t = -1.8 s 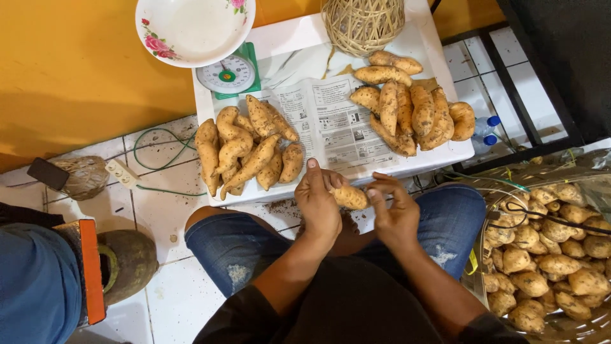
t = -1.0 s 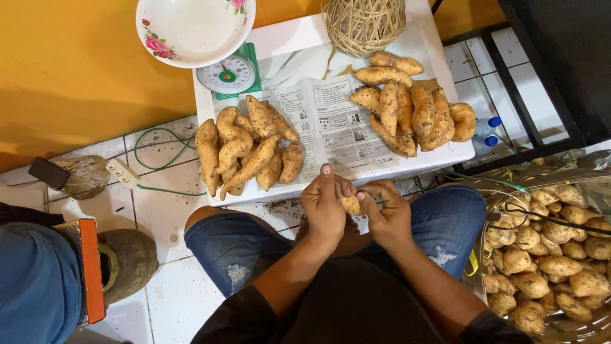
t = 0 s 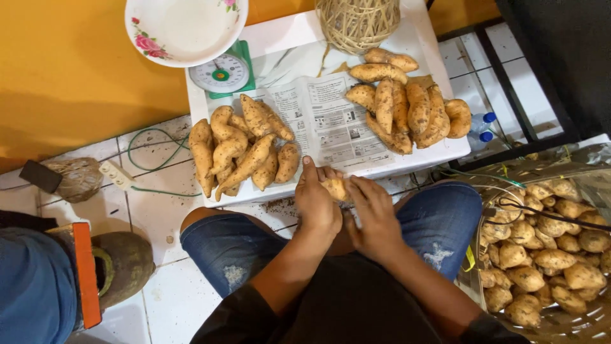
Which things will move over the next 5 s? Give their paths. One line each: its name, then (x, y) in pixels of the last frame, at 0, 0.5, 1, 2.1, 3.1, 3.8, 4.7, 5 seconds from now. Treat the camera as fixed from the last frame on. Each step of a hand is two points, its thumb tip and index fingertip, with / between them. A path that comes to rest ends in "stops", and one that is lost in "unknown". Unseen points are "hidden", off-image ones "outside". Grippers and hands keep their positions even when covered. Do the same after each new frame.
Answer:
small tapered sweet potato: (333, 188) (345, 209) (343, 216) (349, 206) (328, 193) (243, 116) (244, 121) (244, 121)
left hand: (301, 159)/(320, 181) (323, 164)/(327, 200) (317, 166)/(316, 205) (350, 197)/(350, 188) (328, 198)/(325, 189) (250, 118)/(225, 107) (354, 231)/(358, 225) (359, 234)/(360, 228)
right hand: (345, 208)/(347, 184) (345, 234)/(350, 222) (370, 220)/(355, 204) (365, 205)/(362, 226) (396, 182)/(387, 196) (362, 218)/(362, 224) (408, 122)/(431, 115) (417, 119)/(439, 114)

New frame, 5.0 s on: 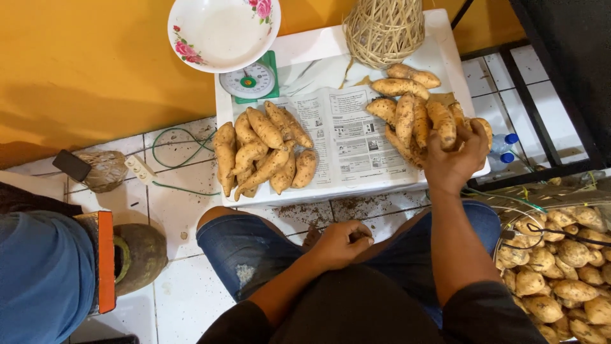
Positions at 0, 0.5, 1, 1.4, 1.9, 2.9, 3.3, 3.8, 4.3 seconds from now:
plump sweet potato: (442, 123) (444, 133) (390, 195) (388, 221) (377, 226) (392, 240) (376, 212) stops
left hand: (369, 242)/(370, 236) (367, 233)/(368, 230) (384, 212)/(382, 186) (405, 245)/(393, 241) (383, 253)/(387, 247) (390, 276)/(387, 263) (385, 226)/(381, 204) (388, 239)/(386, 225) (383, 227)/(378, 213)
right hand: (433, 131)/(456, 128) (446, 144)/(469, 136) (398, 185)/(396, 179) (389, 187)/(382, 203) (393, 213)/(364, 196) (418, 207)/(419, 224) (376, 175)/(378, 201) (387, 208)/(372, 182) (394, 166)/(388, 199)

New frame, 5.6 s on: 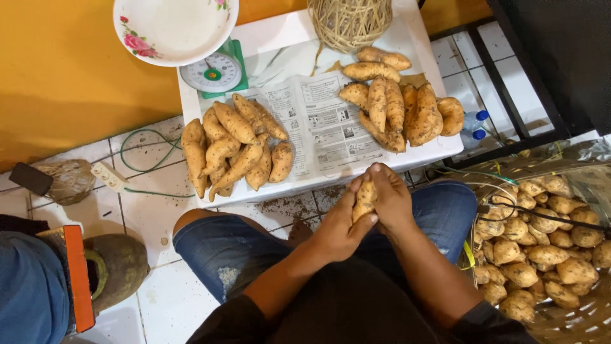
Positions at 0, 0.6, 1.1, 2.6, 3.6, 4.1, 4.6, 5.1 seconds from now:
plump sweet potato: (365, 201) (382, 204) (372, 184) hidden (328, 185) (351, 214) (350, 220) (347, 222)
left hand: (380, 212)/(365, 180) (375, 188)/(382, 221) (359, 192)/(352, 174) (369, 178)/(362, 207) (298, 144)/(310, 166) (351, 173)/(334, 205) (340, 241)/(351, 198) (332, 228)/(342, 206)
right hand: (377, 165)/(367, 181) (401, 162)/(391, 183) (416, 156)/(397, 169) (343, 227)/(345, 219) (341, 215)/(346, 174) (344, 245)/(352, 237) (349, 232)/(354, 215) (351, 235)/(369, 226)

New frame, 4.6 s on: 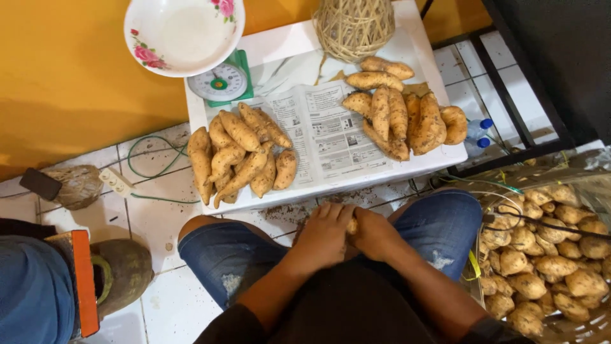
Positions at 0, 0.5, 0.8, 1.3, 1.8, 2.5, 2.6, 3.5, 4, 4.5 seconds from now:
plump sweet potato: (351, 226) (348, 228) (289, 181) (203, 138) (208, 140) (207, 145) stops
long curved speckled sweet potato: (430, 124) (430, 124) (430, 124) (430, 124) (430, 124) (429, 123) (428, 123) (356, 205) (350, 192) (356, 207)
left hand: (341, 246)/(352, 204) (334, 233)/(343, 212) (293, 206)/(284, 178) (205, 157)/(187, 145) (208, 156)/(196, 146) (278, 199)/(277, 194) (321, 215)/(322, 211) (336, 176)/(344, 178) (357, 187)/(341, 174) (351, 187)/(337, 187)
right hand: (350, 238)/(355, 221) (352, 241)/(370, 231) (364, 234)/(375, 234) (342, 235)/(345, 234) (340, 238)/(343, 236) (425, 125)/(445, 122) (420, 123)/(443, 123) (378, 219)/(369, 189) (351, 207)/(360, 182) (347, 229)/(351, 221)

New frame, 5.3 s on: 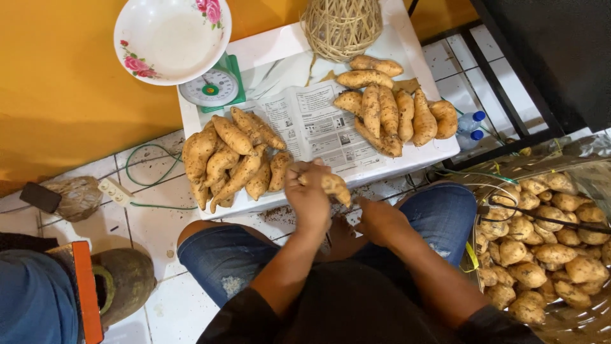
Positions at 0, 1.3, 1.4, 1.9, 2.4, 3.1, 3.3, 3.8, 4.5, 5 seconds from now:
long curved speckled sweet potato: (327, 184) (326, 188) (329, 188) (336, 199) (342, 185) (356, 189) (349, 194) (354, 216) (354, 207) (347, 206)
left hand: (320, 160)/(312, 167) (295, 161)/(291, 156) (298, 162)/(294, 157) (318, 170)/(315, 165) (361, 182)/(342, 172) (370, 196)/(348, 159) (344, 183)/(339, 163) (318, 168)/(333, 194) (357, 208)/(350, 180) (364, 215)/(344, 181)
right hand: (360, 227)/(359, 202) (355, 207)/(351, 193) (367, 192)/(345, 181) (365, 179)/(351, 198) (357, 205)/(357, 202) (383, 183)/(358, 207) (378, 185)/(354, 215) (385, 205)/(361, 234) (375, 194)/(358, 219) (358, 198)/(359, 183)

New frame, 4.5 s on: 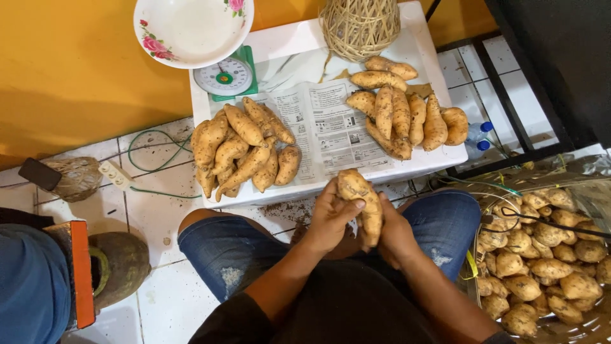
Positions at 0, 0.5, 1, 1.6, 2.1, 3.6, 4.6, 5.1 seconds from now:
long curved speckled sweet potato: (363, 204) (356, 202) (354, 202) (346, 209) (352, 211) (346, 221) (362, 200) (367, 206)
left hand: (367, 204)/(361, 176) (373, 212)/(355, 176) (356, 201)/(347, 166) (339, 203)/(346, 166) (349, 210)/(347, 168) (345, 208)/(355, 172) (347, 189)/(366, 194) (351, 194)/(370, 197)
right hand: (385, 191)/(366, 215) (369, 195)/(370, 180) (384, 205)/(377, 210) (364, 195)/(362, 183) (371, 189)/(365, 193) (368, 207)/(364, 187) (367, 195)/(380, 162) (389, 180)/(367, 168)

